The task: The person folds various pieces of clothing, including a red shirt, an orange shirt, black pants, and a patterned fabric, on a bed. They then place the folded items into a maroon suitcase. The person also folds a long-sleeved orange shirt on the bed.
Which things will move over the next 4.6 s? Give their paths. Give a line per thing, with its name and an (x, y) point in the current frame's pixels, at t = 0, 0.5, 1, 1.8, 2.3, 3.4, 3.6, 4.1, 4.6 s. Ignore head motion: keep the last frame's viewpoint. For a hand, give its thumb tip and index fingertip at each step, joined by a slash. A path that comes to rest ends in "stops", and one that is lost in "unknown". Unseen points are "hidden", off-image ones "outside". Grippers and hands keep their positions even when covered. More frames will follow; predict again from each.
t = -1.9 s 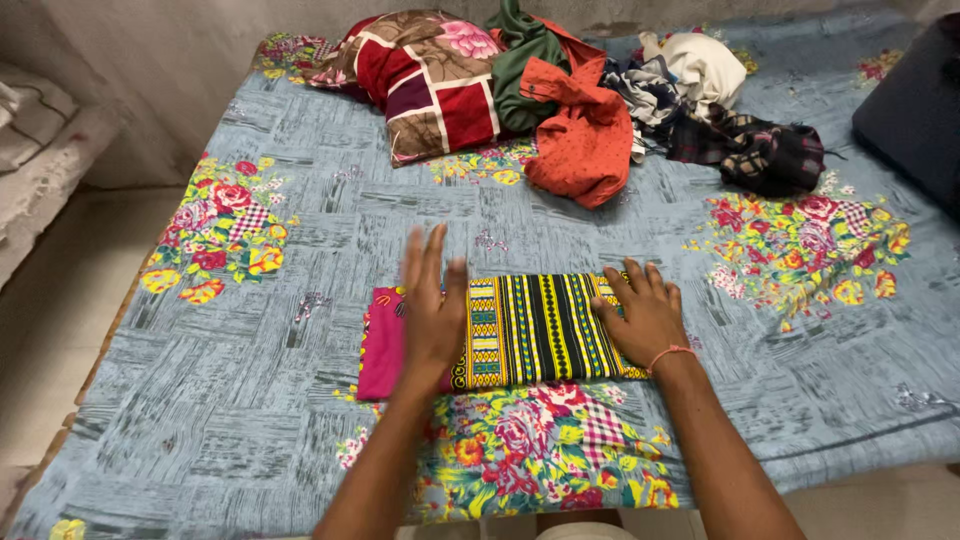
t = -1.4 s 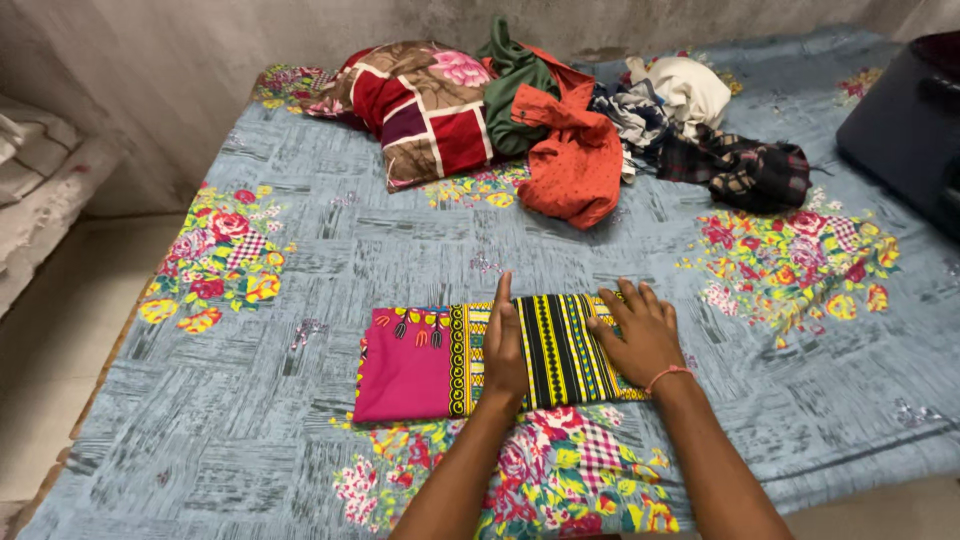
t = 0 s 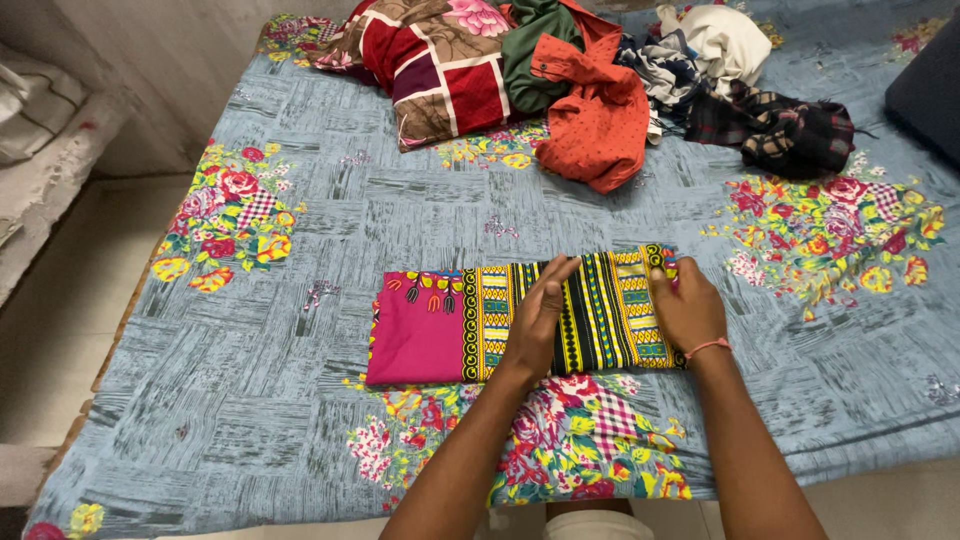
left hand: (552, 282)/(575, 261) (556, 283)/(576, 263) (571, 290)/(581, 271) (573, 294)/(581, 276) (577, 298)/(583, 281) (587, 306)/(585, 265) (589, 307)/(587, 267) (592, 308)/(585, 262) (600, 320)/(590, 258)
right hand: (654, 272)/(671, 276) (686, 304)/(661, 245) (666, 296)/(633, 259) (631, 317)/(612, 275) (625, 335)/(602, 281) (620, 354)/(592, 295) (616, 349)/(591, 290) (620, 321)/(606, 286) (671, 274)/(668, 256)

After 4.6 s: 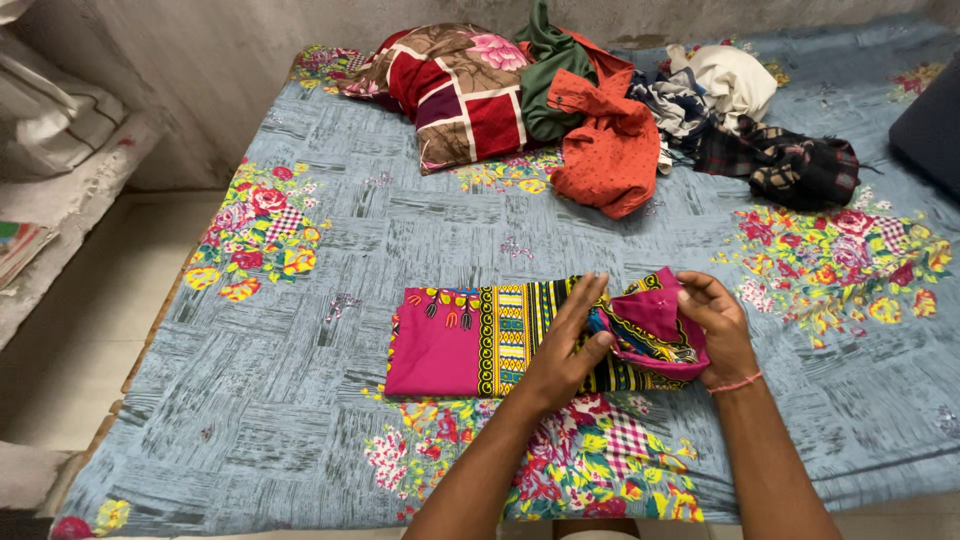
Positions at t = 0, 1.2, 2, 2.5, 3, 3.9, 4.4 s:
pink, yellow and black patterned fabric: (535, 336) (533, 333) (517, 337) (518, 339) (523, 334) (485, 323) (495, 329)
left hand: (613, 335)/(603, 276) (581, 351)/(589, 268) (582, 318)/(551, 264) (596, 332)/(587, 282) (598, 341)/(602, 311) (450, 294)/(454, 269) (523, 285)/(461, 263)
right hand: (682, 295)/(679, 277) (691, 291)/(692, 276) (659, 314)/(647, 283) (627, 370)/(612, 285) (669, 313)/(673, 280) (545, 284)/(524, 256) (585, 290)/(586, 278)

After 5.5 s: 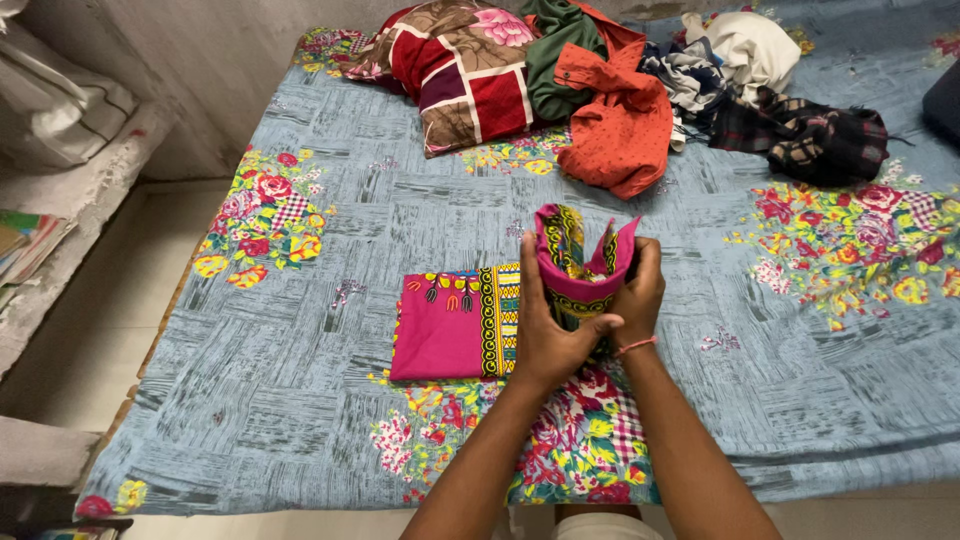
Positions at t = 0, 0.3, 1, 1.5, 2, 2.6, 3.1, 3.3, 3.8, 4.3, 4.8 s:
pink, yellow and black patterned fabric: (522, 305) (503, 308) (470, 334) (475, 323) (472, 325) (471, 326) (466, 332) (468, 325) (479, 321) (452, 341) (219, 395)
left hand: (623, 324)/(521, 238) (577, 290)/(510, 242) (431, 362)/(340, 347) (491, 338)/(470, 291) (481, 338)/(467, 301) (450, 342)/(441, 309) (440, 342)/(433, 310) (432, 335)/(429, 302) (433, 320)/(401, 284) (402, 351)/(368, 304) (184, 469)/(128, 462)
right hand: (615, 255)/(626, 246) (586, 267)/(578, 239) (520, 331)/(512, 307) (533, 307)/(526, 280) (530, 315)/(531, 281) (522, 327)/(516, 285) (527, 308)/(535, 271) (531, 306)/(540, 286) (542, 299)/(558, 307) (489, 316)/(494, 289) (256, 310)/(216, 258)

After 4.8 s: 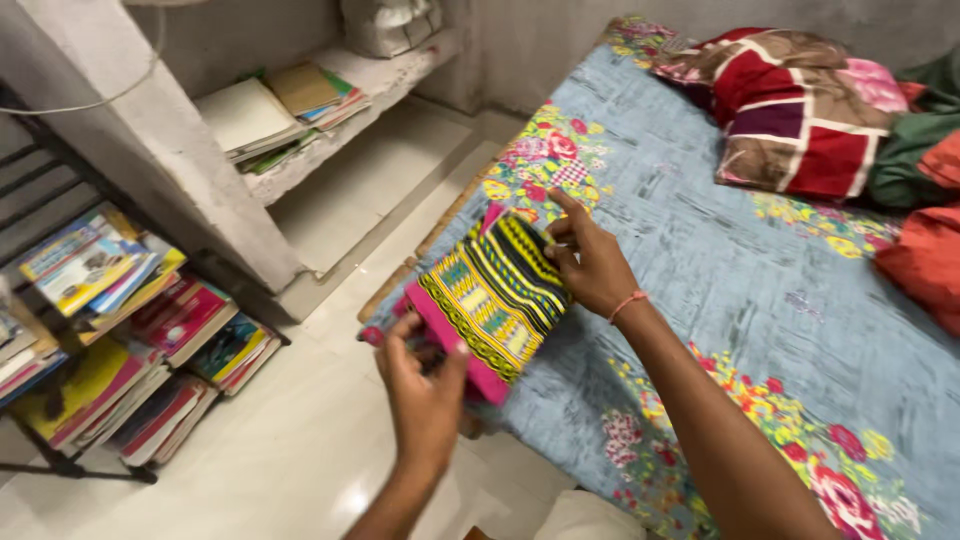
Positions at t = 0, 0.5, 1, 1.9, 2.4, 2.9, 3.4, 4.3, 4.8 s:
orange long-sleeved dotted shirt: (927, 247) (927, 247) (927, 247) outside (900, 311) (876, 323) (875, 317) (900, 326) (930, 341)
left hand: (462, 346)/(422, 316) (590, 465)/(610, 423) (882, 437)/(889, 390) (861, 351)/(840, 321) (797, 323)/(814, 279) (853, 355)/(871, 284) (804, 335)/(826, 291) (809, 323)/(823, 277) (817, 334)/(857, 284)
right hand: (551, 250)/(552, 193) (674, 384)/(674, 324) (919, 424)/(941, 411) (939, 351)/(946, 344) (829, 427)/(798, 415) (900, 348)/(945, 325) outside outside outside

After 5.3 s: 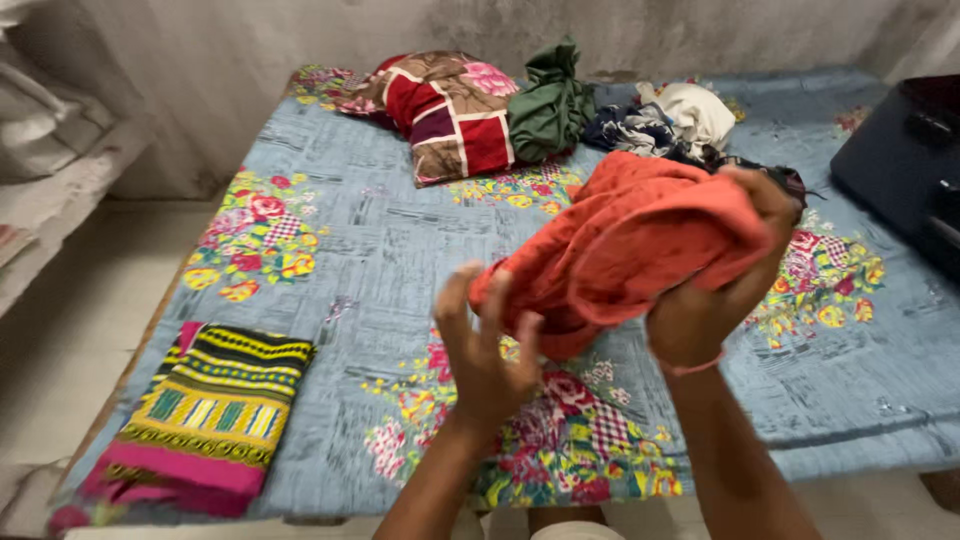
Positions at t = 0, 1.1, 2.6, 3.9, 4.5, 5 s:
orange long-sleeved dotted shirt: (630, 247) (574, 264) (502, 296) (538, 324) (517, 351) (514, 340)
left hand: (525, 318)/(499, 279) (340, 181)/(276, 200) (336, 290)/(314, 263) (442, 389)/(449, 373) (467, 435)/(446, 410) (577, 512)/(570, 483)
right hand: (716, 223)/(726, 190) (667, 191)/(786, 102) (694, 320)/(728, 277) (627, 370)/(613, 341) (669, 376)/(662, 341) (813, 265)/(826, 266)

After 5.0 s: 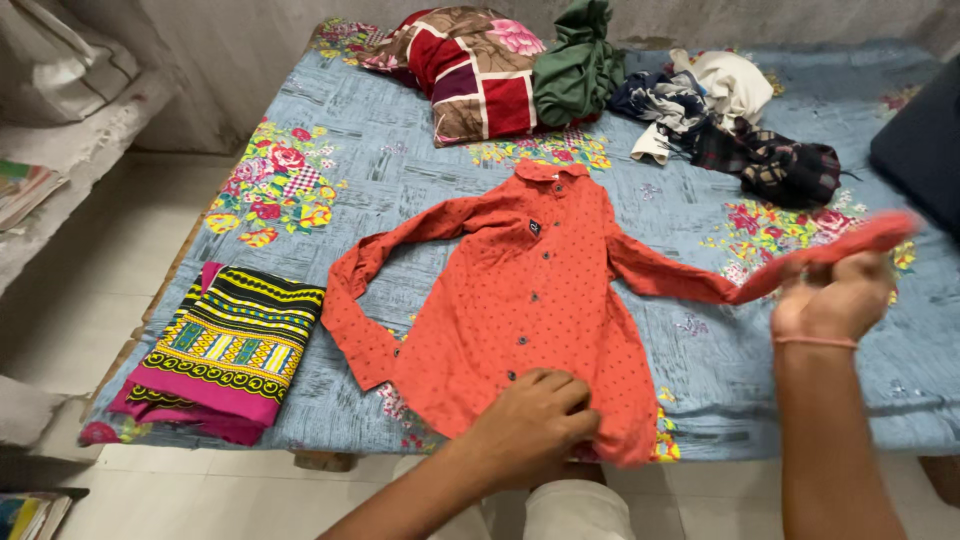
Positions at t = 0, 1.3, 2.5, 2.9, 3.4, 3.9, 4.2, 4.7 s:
left hand: (586, 461)/(581, 434) (480, 427)/(490, 360) (451, 372)/(457, 373) (480, 400)/(447, 364) (442, 349)/(451, 320) (477, 354)/(462, 324) (512, 385)/(526, 348) (512, 390)/(530, 351)
right hand: (851, 250)/(864, 253) (629, 303)/(626, 295) (638, 309)/(640, 284) (631, 315)/(651, 275) (634, 318)/(643, 283) (663, 281)/(655, 271) (632, 251)/(634, 236) (611, 222)/(608, 213)

